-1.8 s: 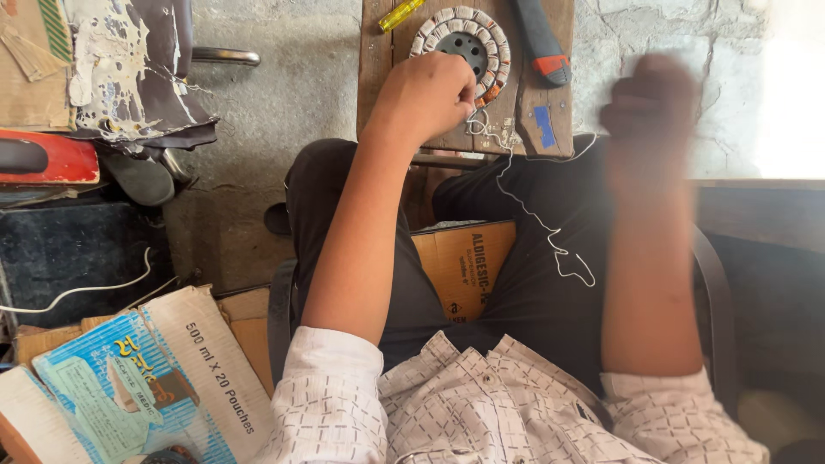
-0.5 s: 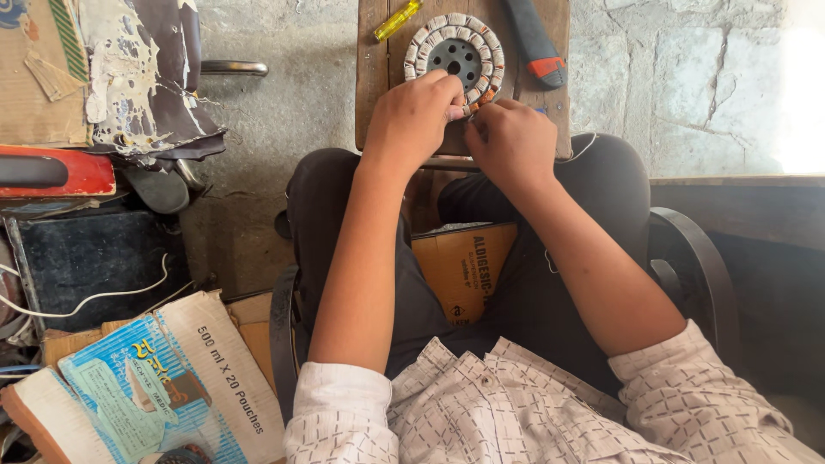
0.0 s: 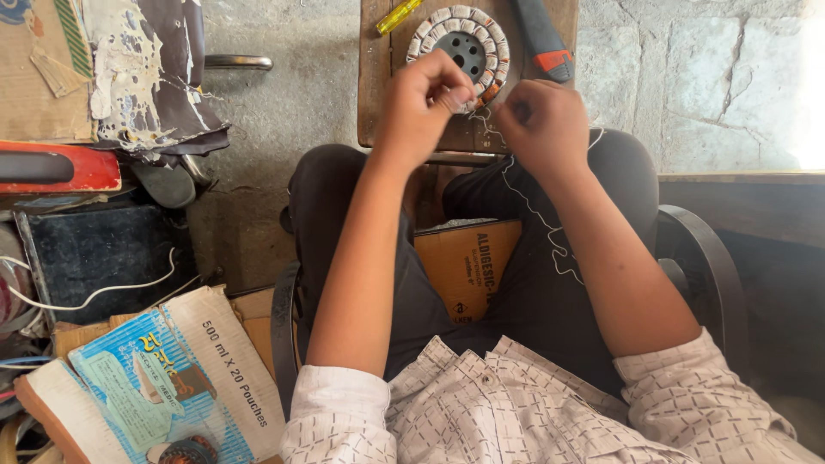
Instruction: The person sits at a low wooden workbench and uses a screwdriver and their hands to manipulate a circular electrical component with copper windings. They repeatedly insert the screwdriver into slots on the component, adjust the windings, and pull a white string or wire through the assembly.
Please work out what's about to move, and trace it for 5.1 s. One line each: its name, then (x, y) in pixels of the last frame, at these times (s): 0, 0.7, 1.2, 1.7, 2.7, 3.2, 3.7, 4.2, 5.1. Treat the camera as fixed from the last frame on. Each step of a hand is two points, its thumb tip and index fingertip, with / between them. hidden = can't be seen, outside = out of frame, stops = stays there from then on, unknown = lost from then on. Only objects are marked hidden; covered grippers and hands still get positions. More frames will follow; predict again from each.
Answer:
thin white string: (526, 200) (530, 201) (530, 201) (532, 206) (480, 110) (476, 104) (489, 164) (508, 107) (476, 122)
left hand: (476, 88)/(465, 88) (471, 88)/(458, 89) (468, 82)/(445, 69) (465, 84)/(446, 66) (390, 4)/(390, 31) (401, 7)/(398, 31) (400, 1)/(396, 32) (401, 1)/(402, 33) (465, 99)/(471, 87)
right hand: (498, 105)/(513, 111) (471, 130)/(492, 116) (487, 120)/(494, 118) (479, 104)/(485, 99) (483, 101)/(493, 97) (481, 100)/(486, 100) (462, 114)/(476, 99) (641, 83)/(606, 111) (483, 92)/(497, 87)

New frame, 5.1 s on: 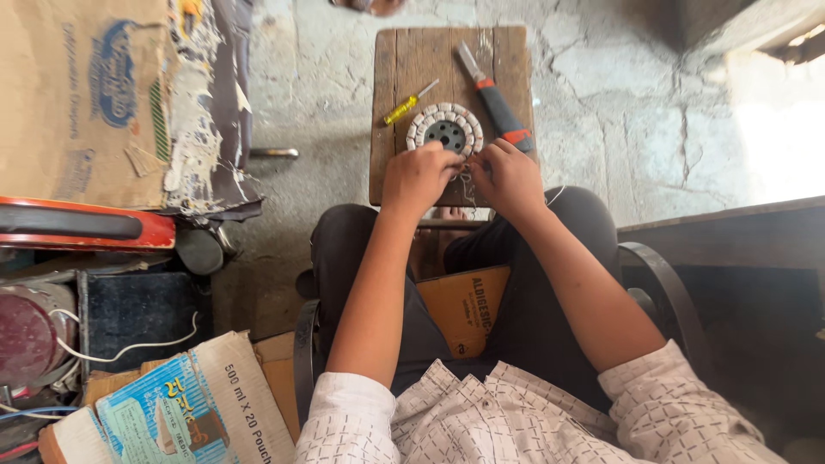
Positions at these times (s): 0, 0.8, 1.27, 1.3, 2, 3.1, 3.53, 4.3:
thin white string: (467, 187) (491, 176) (521, 177) (523, 172) (527, 169) (453, 173) (506, 184) (518, 200)
left hand: (456, 170)/(461, 161) (444, 162)/(442, 162) (413, 167)/(412, 154) (407, 165)/(406, 154) (406, 158)/(403, 155) (429, 167)/(425, 167) (432, 169)/(428, 169) (438, 166)/(435, 158)
right hand: (471, 164)/(481, 161) (552, 124)/(551, 126) (440, 176)/(446, 166) (442, 171)/(447, 163) (454, 174)/(468, 170) (459, 179)/(478, 186) (616, 197)/(596, 217) (631, 167)/(691, 131)

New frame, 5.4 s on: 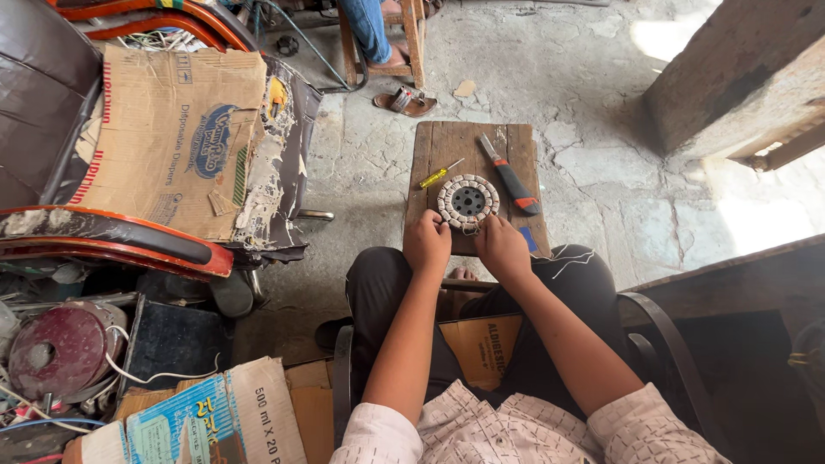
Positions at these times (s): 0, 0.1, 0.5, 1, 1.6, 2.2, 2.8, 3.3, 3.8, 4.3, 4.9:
thin white string: (562, 260) (562, 261) (560, 260) (561, 261) (561, 259) (561, 257) (563, 257) (479, 231) (564, 259) stops
left hand: (445, 224)/(439, 222) (445, 222)/(439, 220) (446, 224)/(439, 220) (446, 223)/(439, 221) (447, 223)/(438, 220) (458, 218)/(456, 216) (455, 203)/(458, 214) (432, 232)/(418, 239) (472, 227)/(471, 221) (446, 212)/(442, 213) (441, 212)/(438, 214)
right hand: (478, 223)/(485, 223) (480, 226)/(484, 225) (477, 225)/(484, 229) (483, 223)/(487, 221) (476, 222)/(482, 222) (495, 219)/(496, 213) (491, 233)/(497, 233) (495, 234)/(500, 233) (485, 231)/(487, 225) (484, 225)/(488, 232) (480, 225)/(488, 222)

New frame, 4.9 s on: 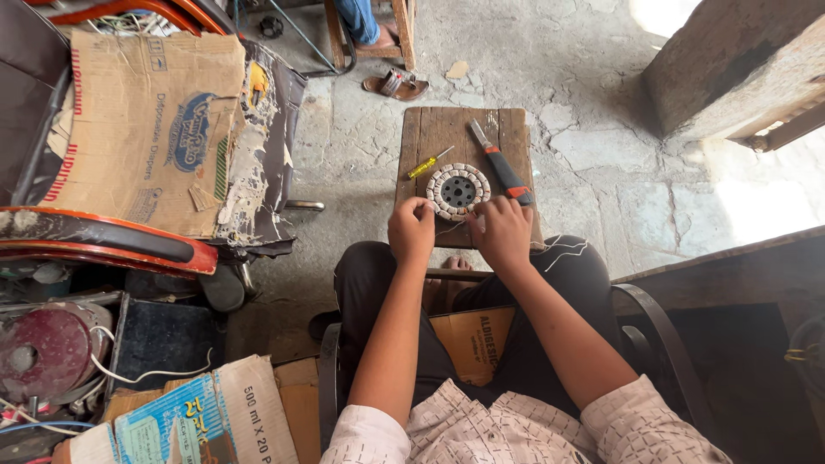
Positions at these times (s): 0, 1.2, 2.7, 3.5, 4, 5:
thin white string: (557, 246) (554, 242) (555, 249) (523, 220) (545, 248) (549, 249)
left hand: (430, 203)/(427, 205) (440, 209)/(437, 211) (465, 241)/(460, 232) (449, 224)/(445, 220) (456, 227)/(454, 224) (458, 219)/(454, 221)
right hand: (470, 216)/(478, 212) (472, 210)/(475, 210) (478, 221)/(488, 212) (470, 231)/(473, 230) (472, 225)/(473, 220) (471, 223)/(475, 220)

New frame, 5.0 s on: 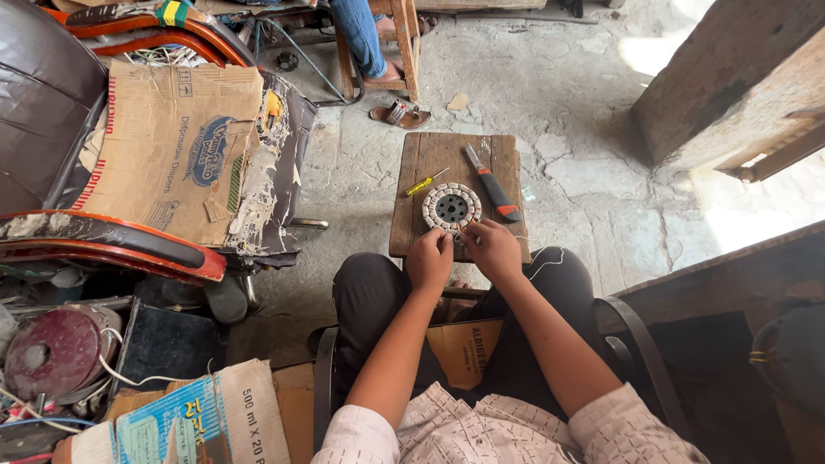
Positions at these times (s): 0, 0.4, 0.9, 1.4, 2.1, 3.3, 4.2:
thin white string: (535, 264) (484, 241) (475, 244) (520, 266) (447, 244) (465, 237) (526, 275)
left hand: (450, 235)/(447, 237) (471, 231)/(475, 249) (499, 262)/(499, 268) (471, 259)/(484, 254) (426, 242)/(433, 245) (435, 244)/(443, 248) (495, 251)/(495, 259)
right hand: (462, 238)/(467, 235) (472, 279)/(472, 273) (502, 236)/(492, 236) (582, 222)/(588, 222) (457, 227)/(464, 228) (482, 241)/(495, 262) (618, 245)/(642, 247)

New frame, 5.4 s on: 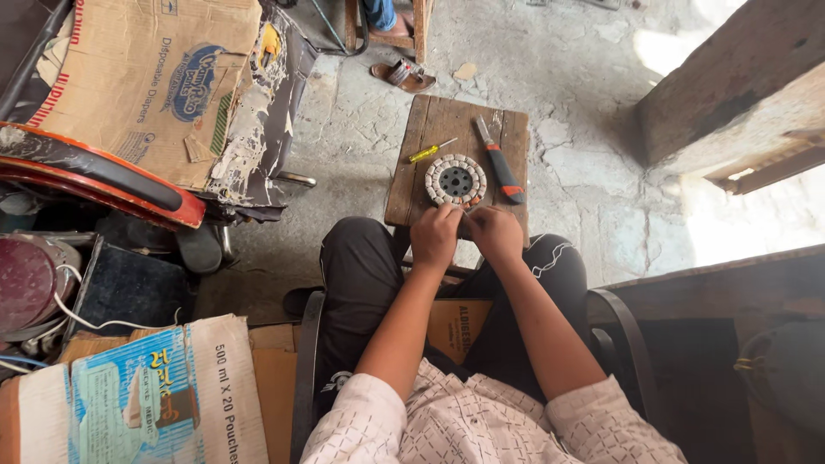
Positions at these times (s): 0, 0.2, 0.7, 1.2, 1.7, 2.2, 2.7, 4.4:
thin white string: (544, 263) (544, 265) (545, 265) (543, 265) (545, 265) (542, 266) (548, 263) (497, 211)
left hand: (457, 216)/(460, 210) (453, 220)/(452, 223) (455, 226)/(451, 226) (460, 229)/(456, 230) (455, 228)/(453, 227) stops
right hand: (466, 218)/(470, 216) (473, 216)/(480, 214) (472, 223)/(476, 220) (472, 206)/(474, 202) (461, 203)/(466, 203) (470, 204)/(475, 205) (469, 219)/(471, 218) (760, 91)/(769, 93)

